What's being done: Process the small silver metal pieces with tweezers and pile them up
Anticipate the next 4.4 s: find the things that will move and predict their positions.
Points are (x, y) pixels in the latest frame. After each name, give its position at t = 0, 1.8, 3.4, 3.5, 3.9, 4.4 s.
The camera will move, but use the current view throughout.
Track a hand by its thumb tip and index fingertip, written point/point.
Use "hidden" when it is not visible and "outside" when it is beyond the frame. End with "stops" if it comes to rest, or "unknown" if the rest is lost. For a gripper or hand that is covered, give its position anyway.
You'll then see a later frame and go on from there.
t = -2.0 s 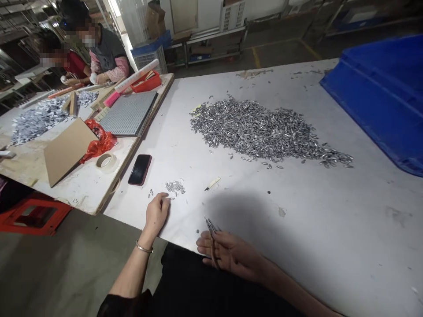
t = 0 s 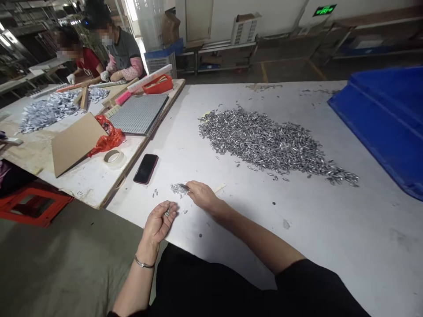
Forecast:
metal plier-like tweezers: (184, 188) hidden (202, 233) (201, 230) (203, 231) (202, 234)
small bunch of silver metal pieces: (167, 212) (187, 218) hidden hidden hidden (188, 216)
left hand: (168, 205)/(168, 203) (190, 216)/(189, 220) (172, 194)/(174, 199) (171, 190)/(170, 194) (171, 189)/(170, 195) (189, 216)/(189, 219)

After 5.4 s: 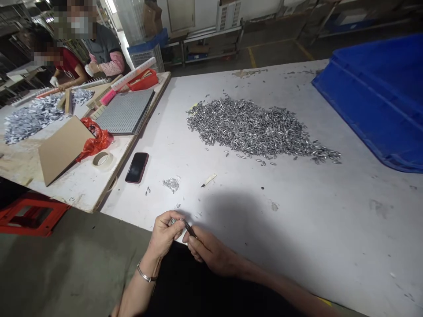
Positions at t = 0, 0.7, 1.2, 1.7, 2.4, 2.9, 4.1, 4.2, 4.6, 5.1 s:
metal plier-like tweezers: (190, 230) (193, 247) (191, 231) (195, 240) (202, 217) (210, 220) (205, 215) stops
small bunch of silver metal pieces: (173, 222) hidden hidden hidden hidden hidden (146, 193) stops
left hand: (182, 221)/(183, 220) (186, 239)/(184, 248) (183, 222)/(188, 232) (187, 231)/(185, 244) (181, 208)/(182, 215) (142, 193)/(145, 193) (159, 197)/(161, 198) (151, 195)/(154, 196) (172, 192)/(171, 194) (175, 199)/(177, 203)
right hand: (186, 236)/(192, 249) (189, 254)/(200, 266) (188, 238)/(193, 251) (192, 249)/(203, 262) (196, 220)/(198, 226) (204, 223)/(203, 230) (200, 222)/(201, 226) stops

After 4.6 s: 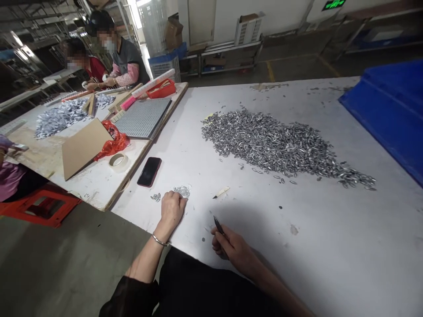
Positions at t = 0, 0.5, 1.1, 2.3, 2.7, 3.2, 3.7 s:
metal plier-like tweezers: (219, 227) (220, 229) (203, 236) (230, 252) (219, 241) (226, 240) hidden
small silver metal piece: hidden hidden (192, 222) hidden (210, 229) hidden hidden
left hand: (183, 198)/(182, 200) (187, 206)/(188, 210) (193, 224)/(191, 224) (189, 240)/(189, 250) (211, 230)/(208, 239) (174, 197)/(177, 195) (175, 196)/(177, 196)
right hand: (214, 230)/(213, 237) (215, 233)/(213, 239) (199, 242)/(198, 250) (230, 260)/(241, 279) (216, 247)/(220, 258) (226, 246)/(219, 250) unknown

